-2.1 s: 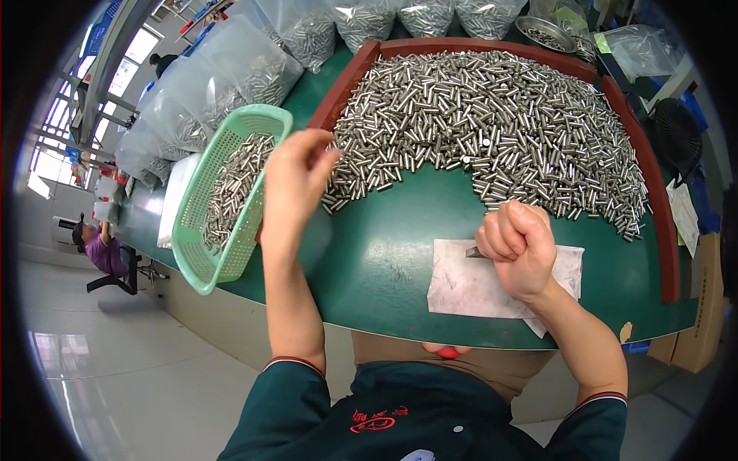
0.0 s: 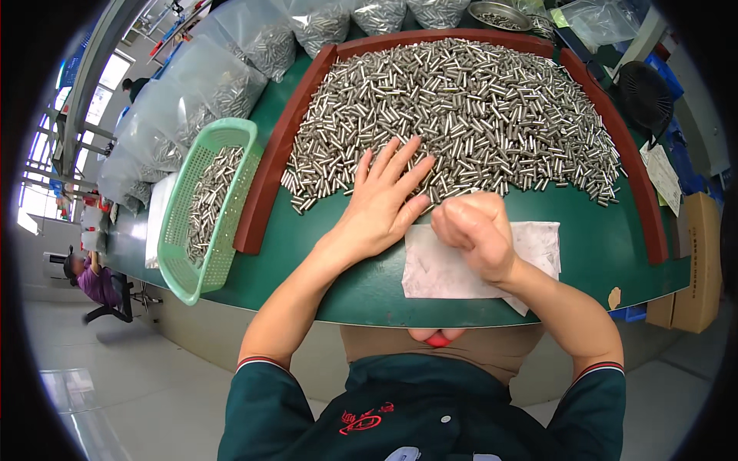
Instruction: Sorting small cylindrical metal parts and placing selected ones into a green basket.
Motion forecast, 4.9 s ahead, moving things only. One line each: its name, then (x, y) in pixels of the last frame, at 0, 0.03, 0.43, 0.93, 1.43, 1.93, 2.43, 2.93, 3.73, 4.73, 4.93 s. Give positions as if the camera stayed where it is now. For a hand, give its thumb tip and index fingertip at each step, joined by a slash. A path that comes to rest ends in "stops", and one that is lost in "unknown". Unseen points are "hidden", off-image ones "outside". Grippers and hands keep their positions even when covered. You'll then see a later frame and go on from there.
small metal hand tool: hidden hidden (454, 219) (445, 225) (462, 210) (479, 195) (481, 190) hidden hidden hidden hidden
small metal cylinder: hidden hidden hidden hidden hidden hidden hidden (339, 138) hidden (422, 24) hidden
left hand: (414, 201)/(424, 160) (411, 197)/(423, 162) (349, 197)/(344, 192) (370, 221)/(364, 211) (361, 208)/(355, 201) (363, 152)/(358, 144) (369, 150)/(366, 138) (347, 133)/(343, 129) (346, 166)/(336, 166) (426, 30)/(422, 26) (469, 13)/(466, 12)
right hand: (446, 212)/(456, 244) (453, 205)/(464, 240) (490, 164)/(502, 212) (485, 170)/(498, 217) (469, 225)/(489, 246) (436, 262)/(469, 264) (434, 251)/(467, 255) (442, 234)/(473, 240) (446, 230)/(477, 238) (417, 284)/(458, 281) (410, 286)/(447, 283)

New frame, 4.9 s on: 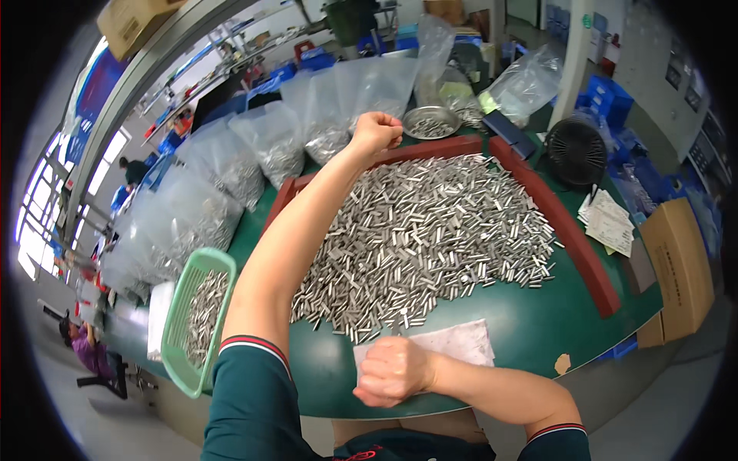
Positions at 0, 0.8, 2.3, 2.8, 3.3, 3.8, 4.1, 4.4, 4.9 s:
left hand: (399, 128)/(397, 127) (420, 104)/(418, 102) (319, 330)/(320, 323) (308, 327)/(318, 320) (300, 318)/(316, 315) (313, 320)/(309, 315) (307, 326)/(311, 319) (313, 321)/(297, 333) (314, 315)/(300, 320)
right hand: (356, 388)/(384, 384) (356, 379)/(387, 376) (391, 330)/(412, 339) (389, 332)/(410, 339) (392, 324)/(412, 333) (389, 331)/(411, 338) unknown

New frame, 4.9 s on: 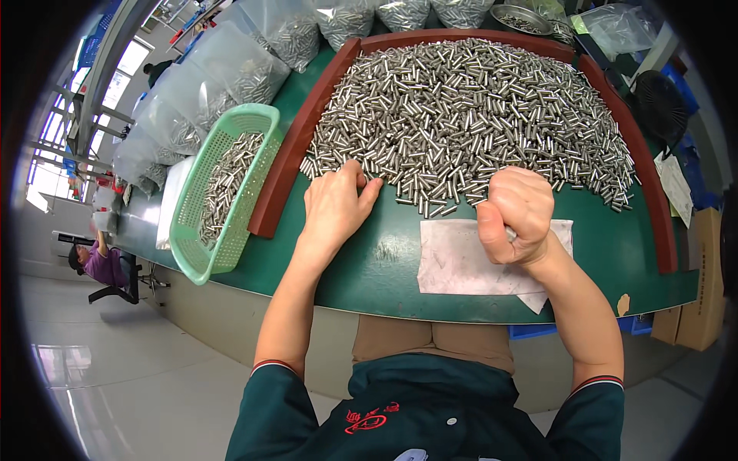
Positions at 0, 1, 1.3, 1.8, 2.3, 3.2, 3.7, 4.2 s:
small metal cylinder: hidden hidden hidden (387, 161) (384, 158) (365, 171) hidden hidden
small metal cylinder: hidden hidden hidden hidden hidden (406, 200) (405, 203) (398, 183)
left hand: (373, 182)/(353, 187) (360, 169)/(360, 161) (386, 174)/(387, 162) (385, 170)/(384, 162) (382, 166)/(384, 165) (355, 148)/(373, 161) (401, 208)/(398, 200) (396, 182)/(397, 192)
right hand: (476, 203)/(503, 221) (451, 204)/(482, 217) (474, 208)/(500, 221) (473, 210)/(504, 222) unknown

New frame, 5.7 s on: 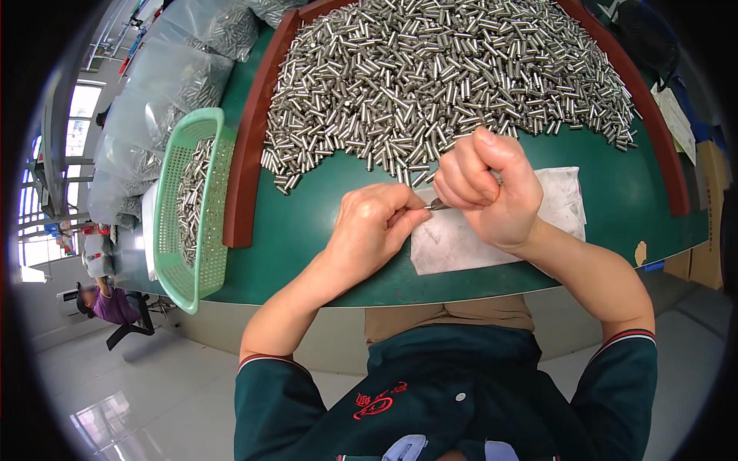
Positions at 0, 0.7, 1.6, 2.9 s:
small metal cylinder: (427, 207) (424, 204) hidden (361, 155)
left hand: (419, 215)/(410, 213) (416, 209)/(405, 207) (340, 145)/(349, 167) (354, 152)/(368, 150)
right hand: (478, 126)/(494, 189) (462, 150)/(486, 208) unknown

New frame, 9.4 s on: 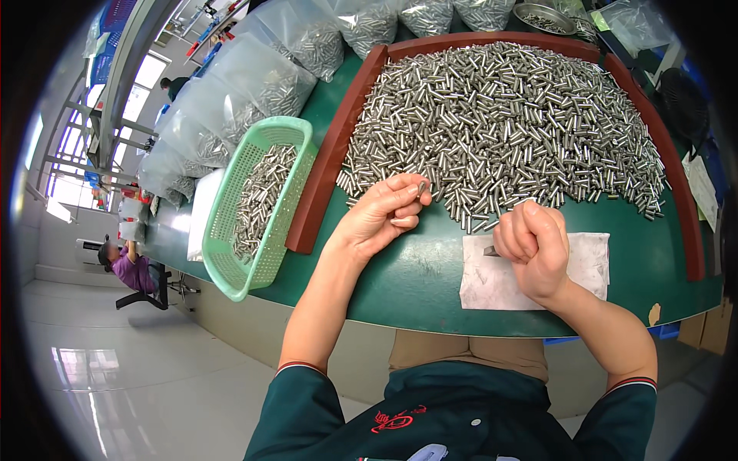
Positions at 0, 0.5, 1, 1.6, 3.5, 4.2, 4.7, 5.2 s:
left hand: (412, 189)/(421, 183) (378, 169)/(387, 184) (404, 197)/(391, 193) (403, 192)/(393, 191) (285, 161)/(289, 149) (399, 191)/(386, 190) (395, 184)/(390, 182) (410, 188)/(418, 184)

